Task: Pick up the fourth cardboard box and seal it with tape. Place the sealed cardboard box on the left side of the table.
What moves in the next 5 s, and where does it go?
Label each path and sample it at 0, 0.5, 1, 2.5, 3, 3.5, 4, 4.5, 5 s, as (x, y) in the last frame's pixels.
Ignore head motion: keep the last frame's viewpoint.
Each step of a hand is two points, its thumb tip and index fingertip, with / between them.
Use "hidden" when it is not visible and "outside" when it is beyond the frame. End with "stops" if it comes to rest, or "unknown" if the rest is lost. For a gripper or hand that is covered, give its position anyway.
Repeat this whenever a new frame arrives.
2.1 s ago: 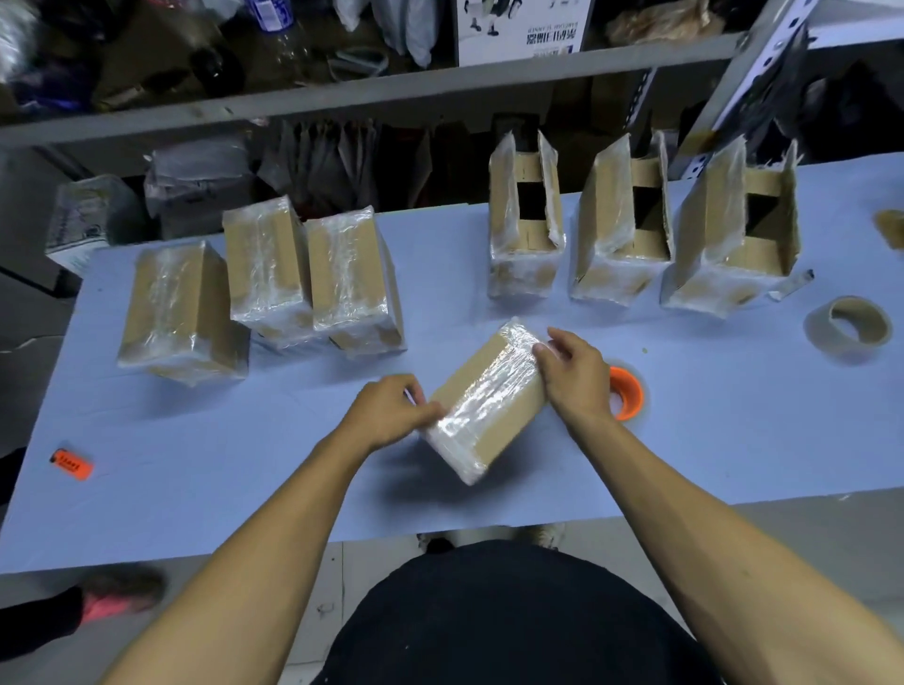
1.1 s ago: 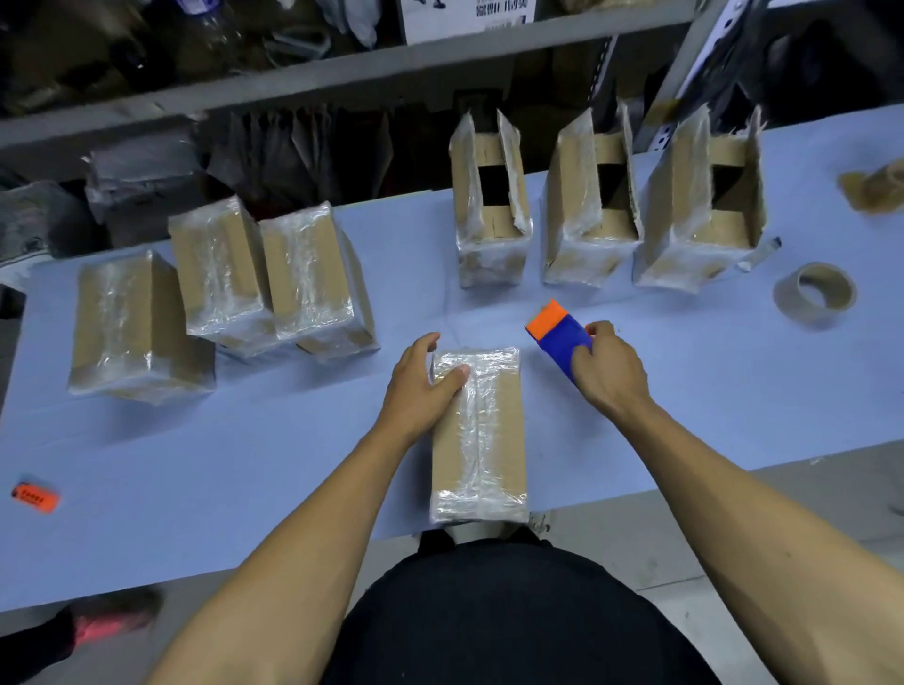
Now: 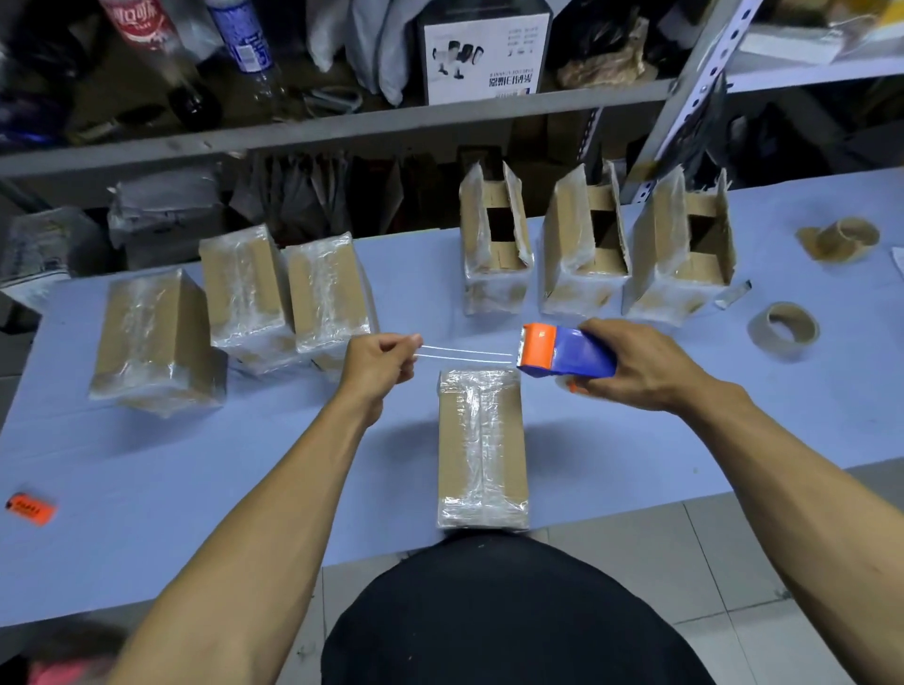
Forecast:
taped cardboard box: (482, 448) (486, 442) (479, 438) (476, 437) (464, 362) (463, 361) (459, 354) (437, 352) (418, 301)
orange and blue tape dispenser: (568, 353) (568, 373) (564, 374) (567, 381) stops
left hand: (415, 341)/(419, 349) (449, 366)/(445, 378) (477, 360)/(465, 373) (452, 361)/(457, 368) (423, 324)/(434, 314) (433, 318)/(431, 295) (431, 315)/(400, 300) (420, 362)/(420, 355) (399, 318)/(378, 306)
right hand: (571, 385)/(582, 353) (570, 400)/(578, 366) (567, 400)/(576, 369) (511, 357)/(497, 362) (496, 320)/(493, 312) (462, 315)/(477, 300) (472, 322)/(508, 290) (460, 372)/(454, 357) (437, 325)/(446, 312)

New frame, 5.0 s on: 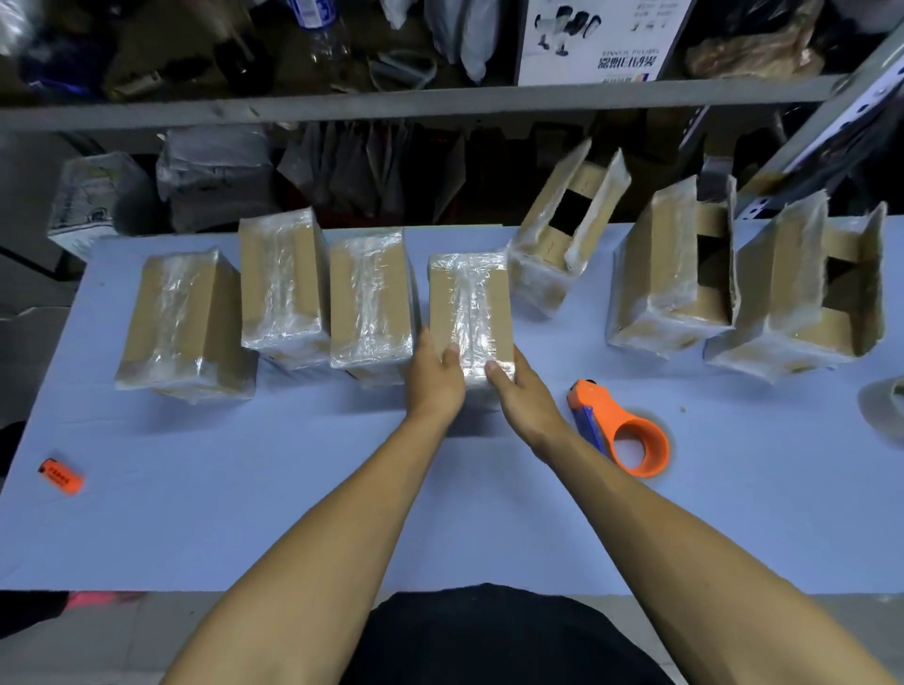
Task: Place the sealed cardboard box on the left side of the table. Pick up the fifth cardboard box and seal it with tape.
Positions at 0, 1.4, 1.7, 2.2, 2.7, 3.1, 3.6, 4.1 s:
taped cardboard box: (470, 322) (431, 274) stops
taped cardboard box: (565, 230) (569, 206) (567, 228) (566, 245) (539, 352) (489, 412) (500, 438) (500, 438)
orange and blue tape dispenser: (621, 432) (621, 432) (621, 432) (621, 432) (621, 432) (621, 432) (620, 427) (634, 381)
left hand: (448, 344)/(424, 322) (509, 218)/(526, 183) (548, 258)/(541, 241) (559, 269)/(548, 255) (506, 370)/(504, 333) (434, 391)/(393, 362) (445, 422)/(408, 389) (444, 419)/(412, 387)
right hand: (491, 360)/(502, 339) (574, 258)/(586, 230) (599, 238)/(584, 244) (584, 271)/(583, 274) (605, 271)/(605, 294) (567, 381)/(579, 411) (592, 435)/(612, 430) (630, 401)/(649, 394)

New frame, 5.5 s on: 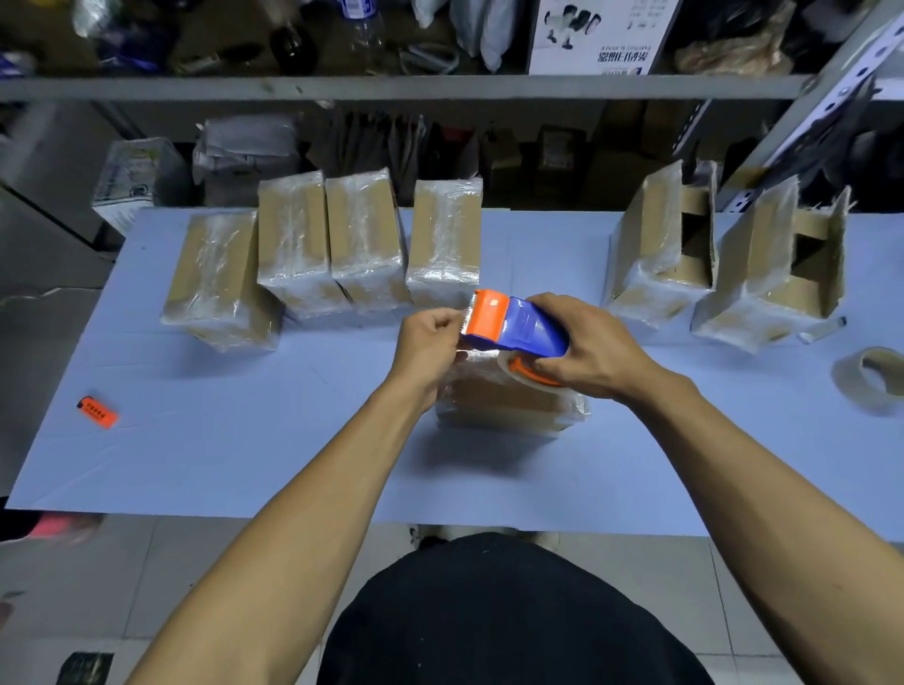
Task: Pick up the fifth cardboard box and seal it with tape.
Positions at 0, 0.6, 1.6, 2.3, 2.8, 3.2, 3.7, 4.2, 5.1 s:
taped cardboard box: (508, 395) (508, 395) (521, 376) (499, 375) (508, 370) (516, 370) (501, 386) (559, 453) (549, 455)
orange and blue tape dispenser: (517, 331) (522, 350) (541, 345) (614, 404) (620, 419) (598, 410) (618, 413) (622, 362) (616, 348)
left hand: (466, 320)/(479, 327) (432, 372)/(432, 374) (458, 328)/(461, 358) (440, 331)/(431, 326) (553, 372)/(546, 339) (552, 368)/(546, 349) (554, 371)/(544, 345) (523, 368)/(529, 382) (501, 319)/(511, 331)
right hand: (520, 359)/(523, 318) (527, 369)/(518, 317) (543, 364)/(543, 319) (614, 429)/(618, 387) (614, 447)/(629, 419) (619, 432)/(614, 401) (591, 405)/(583, 392) (618, 388)/(640, 369) (611, 378)/(627, 348)

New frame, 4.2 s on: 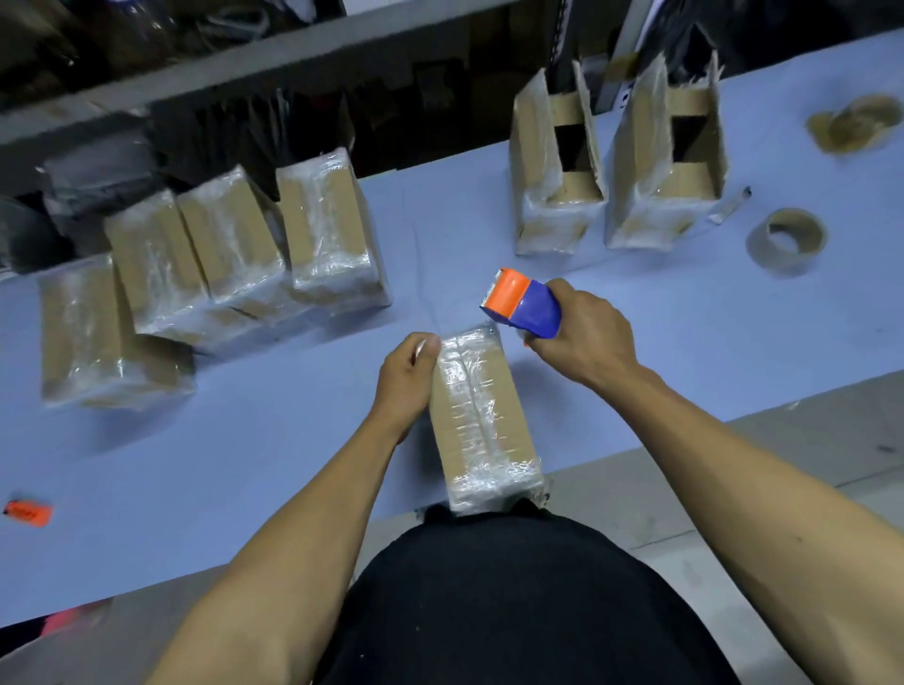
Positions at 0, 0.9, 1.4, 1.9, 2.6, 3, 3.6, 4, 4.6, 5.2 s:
taped cardboard box: (482, 418) (473, 423) (474, 418) (471, 414) (469, 411) (460, 418) (431, 341) (427, 342) (430, 342) (420, 340)
orange and blue tape dispenser: (525, 306) (490, 313) (528, 319) (547, 312) (536, 312) (535, 322) (504, 362) stops
left hand: (434, 340)/(444, 353) (390, 300)/(400, 311) (418, 344)/(420, 355) (453, 326)/(439, 346) (454, 327)/(432, 330) (428, 340)/(407, 336) (411, 304)/(413, 307) (405, 310)/(405, 314) (417, 294)/(418, 280) (371, 296)/(365, 291)
right hand: (530, 332)/(548, 306) (512, 329)/(519, 294) (541, 343)/(544, 303) (546, 346)/(549, 310) (542, 331)/(528, 303) (535, 350)/(528, 314) (472, 286)/(470, 285) (478, 288)/(474, 296) (452, 283)/(452, 268) (470, 346)/(498, 320)

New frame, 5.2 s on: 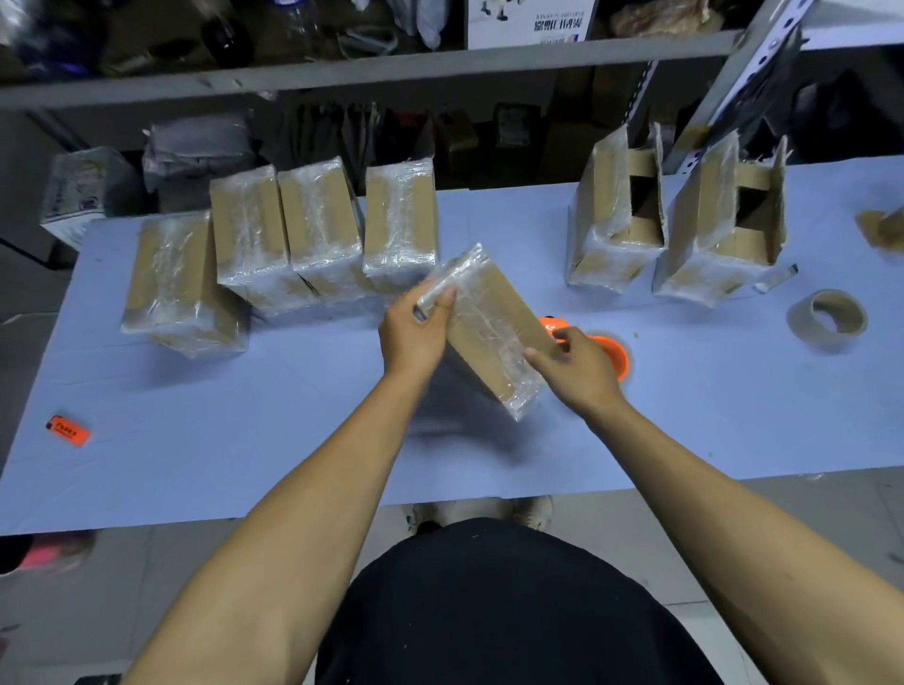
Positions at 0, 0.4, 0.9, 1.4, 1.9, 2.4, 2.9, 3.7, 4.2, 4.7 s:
taped cardboard box: (487, 331) (480, 367) (473, 388) (494, 411) (494, 425) stops
orange and blue tape dispenser: (596, 352) (596, 352) (596, 352) (589, 333) (613, 277) (607, 270) (592, 332) (597, 346) (605, 361) (597, 341)
left hand: (448, 285)/(440, 281) (423, 344)/(416, 359) (456, 370)/(443, 367) (503, 356)/(488, 337) (507, 311)/(499, 299) (532, 248)/(540, 263) (448, 311)/(455, 327) (516, 340)/(502, 357) (519, 342)/(500, 357) (497, 337)/(472, 337)
right hand: (524, 350)/(551, 334) (539, 356)/(564, 335) (530, 342)/(534, 356) (568, 372)/(588, 356) (580, 317)/(614, 297) (574, 310)/(605, 272) (584, 366)/(602, 335) (583, 381)/(605, 352) (617, 384)/(621, 359) (599, 381)/(612, 332)

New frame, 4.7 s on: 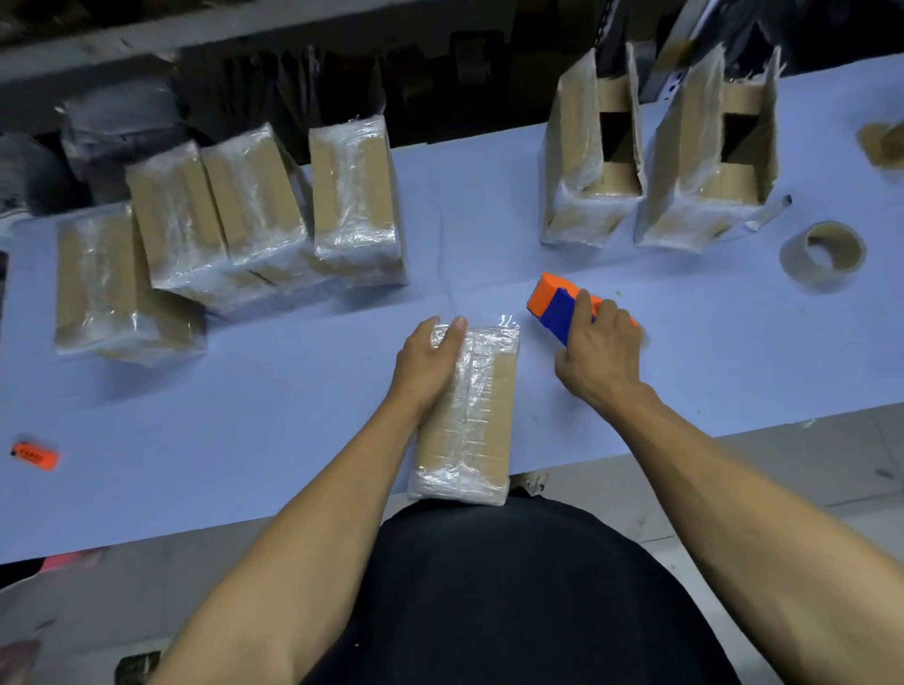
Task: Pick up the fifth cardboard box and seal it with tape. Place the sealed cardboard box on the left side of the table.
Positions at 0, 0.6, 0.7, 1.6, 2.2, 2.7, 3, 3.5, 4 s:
taped cardboard box: (466, 412) (468, 381) (469, 338) (463, 334) (475, 354) (474, 266) (462, 197) (455, 194) (467, 180)
orange and blue tape dispenser: (571, 314) (573, 340) stops
left hand: (463, 320)/(439, 318) (434, 296)/(439, 290) (430, 284)/(432, 272) (473, 289)/(463, 266) (449, 316)/(430, 305) (450, 289)/(432, 260) (439, 212)/(415, 194) (496, 193)/(500, 152) (597, 198)/(597, 171)
right hand: (577, 353)/(589, 299) (502, 282)/(498, 301) (508, 269)/(504, 290) (491, 247)/(506, 243) (496, 336)/(495, 329) (500, 280)/(506, 255) (484, 202)/(509, 188) (572, 237)/(583, 208) (638, 203)/(631, 175)

